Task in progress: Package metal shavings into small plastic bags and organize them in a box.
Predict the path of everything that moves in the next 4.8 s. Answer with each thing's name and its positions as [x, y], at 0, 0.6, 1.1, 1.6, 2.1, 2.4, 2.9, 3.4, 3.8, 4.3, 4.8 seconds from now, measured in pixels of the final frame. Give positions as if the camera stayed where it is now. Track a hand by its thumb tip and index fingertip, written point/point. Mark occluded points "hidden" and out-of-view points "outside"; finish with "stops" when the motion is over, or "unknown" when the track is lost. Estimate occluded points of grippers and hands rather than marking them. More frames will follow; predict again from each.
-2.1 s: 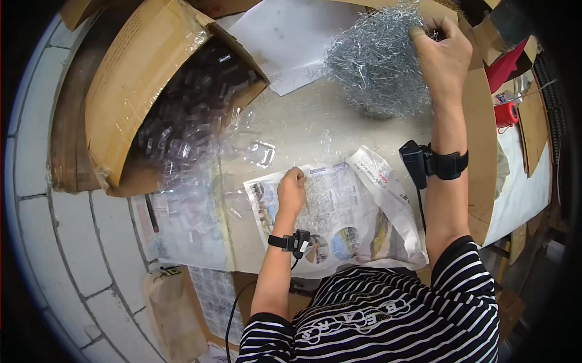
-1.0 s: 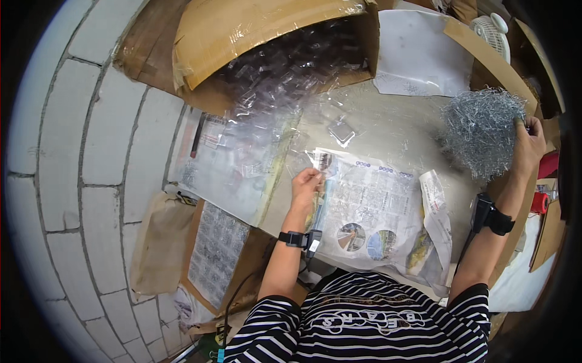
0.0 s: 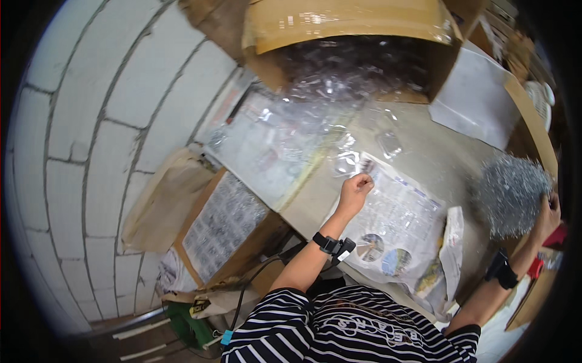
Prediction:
tangled clump of silver metal clips: [514, 196] [513, 203] [521, 195] [539, 178] [508, 156] [498, 153] [509, 162] [527, 167] [526, 163] [514, 163] [493, 169]
newspaper sheet: [400, 234] [400, 234] [400, 234] [400, 234] [400, 234] [400, 234] [400, 234] [400, 238] [447, 261] [504, 309] hidden
left hand: [372, 185]/[371, 184] [253, 158]/[251, 156] [384, 199]/[386, 195] [505, 179]/[510, 129] [477, 140]/[491, 125] [473, 136]/[491, 128] [489, 150]/[506, 146] [510, 149]/[527, 144] [511, 140]/[529, 131] [501, 138]/[518, 128] [476, 136]/[492, 117]

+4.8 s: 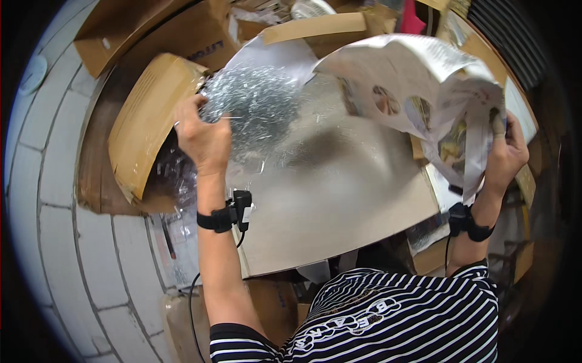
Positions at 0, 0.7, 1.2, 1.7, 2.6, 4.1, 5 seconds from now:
tangled clump of silver metal clips: [252, 107] hidden hidden hidden [290, 165] [293, 142] [310, 143]
newspaper sheet: [423, 100] [484, 284] [399, 342] [384, 342] [403, 353] hidden hidden
right hand: [497, 118]/[497, 108] [473, 346]/[476, 339] outside [360, 357]/[357, 355] [424, 296]/[423, 296] [327, 130]/[328, 117] [339, 119]/[340, 108]

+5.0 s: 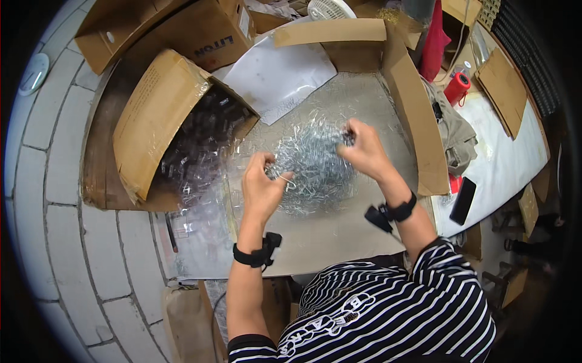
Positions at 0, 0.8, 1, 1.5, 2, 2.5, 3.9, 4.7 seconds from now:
tangled clump of silver metal clips: [312, 165] [313, 166] [306, 161] [257, 170] [240, 178] [239, 185] [278, 181] [304, 162]
left hand: [281, 172]/[264, 160] [279, 175]/[262, 164] [271, 177]/[256, 166] [218, 179]/[202, 171] [197, 188]/[184, 180] [206, 191]/[193, 180] [216, 181]/[189, 166] [274, 146]/[253, 133]
right hand: [346, 140]/[348, 127] [350, 149]/[354, 137] [341, 149]/[344, 137] [295, 141]/[298, 132] [266, 148]/[267, 141] [270, 166]/[271, 160] [331, 168]/[313, 170] [340, 168]/[328, 174]

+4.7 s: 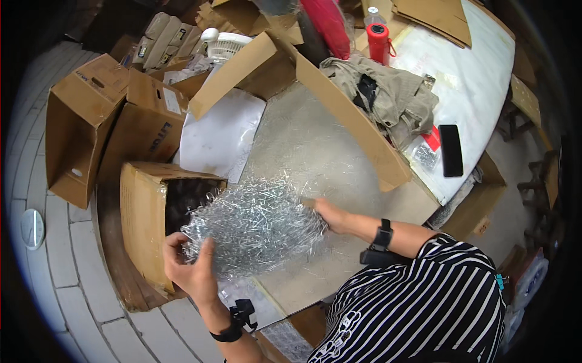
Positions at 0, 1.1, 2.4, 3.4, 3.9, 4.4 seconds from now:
tangled clump of silver metal clips: [255, 227] [258, 205] [258, 202] [218, 226] [219, 217] [236, 228]
left hand: [211, 240]/[191, 239] [209, 226]/[188, 224] [202, 203]/[187, 204] [199, 240]/[181, 239] [212, 212]/[200, 209] [230, 207]/[214, 202]
right hand: [300, 205]/[294, 214] [313, 169]/[288, 186] [313, 207]/[306, 213] [275, 196]/[274, 179] [265, 150]/[264, 140] [265, 154]/[264, 144]

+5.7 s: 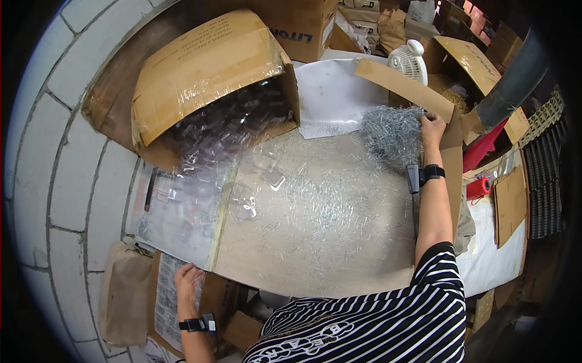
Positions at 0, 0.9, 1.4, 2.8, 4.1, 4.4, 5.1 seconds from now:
tangled clump of silver metal clips: [393, 135] [401, 145] stops
small clear plastic case: hidden hidden hidden [205, 237] [204, 224] [210, 251] [244, 299]
left hand: [194, 269]/[193, 264] [214, 280]/[214, 276] [203, 263]/[192, 258] [197, 239]/[196, 236] [200, 224]/[199, 217] [214, 261]/[213, 246] [235, 292]/[245, 292]
right hand: [420, 115]/[424, 115] [411, 139]/[409, 137] [353, 181]/[352, 180] [239, 271]/[231, 264] [238, 271]/[239, 268] [263, 293]/[263, 290] [357, 300]/[373, 296]

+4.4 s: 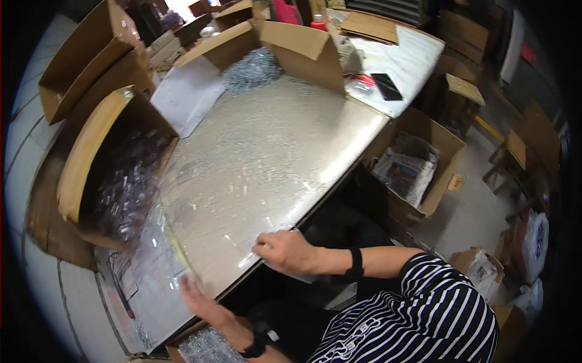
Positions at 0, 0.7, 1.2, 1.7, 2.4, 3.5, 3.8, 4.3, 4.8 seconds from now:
small clear plastic case: [189, 283] [290, 312] [323, 278] [331, 282] [334, 281] [331, 285] [324, 290] [302, 291] [297, 292]
handful of loose metal clips: hidden hidden [260, 221] [276, 252] [334, 282] [331, 287] [324, 292] [302, 293] [297, 294]
left hand: [193, 281]/[187, 275] [269, 312]/[281, 305] [302, 269]/[314, 263] [300, 273]/[314, 265] [323, 278]/[329, 272] [314, 277]/[326, 273] [312, 285]/[320, 277] [285, 290]/[292, 281] [276, 294]/[285, 284]
right hand: [264, 256]/[258, 251] [346, 155]/[349, 135] [261, 205]/[257, 192] [284, 251]/[268, 239] [231, 255]/[216, 243] [339, 258]/[332, 256] [329, 273]/[320, 266] [324, 272]/[310, 258] [312, 286]/[298, 269]

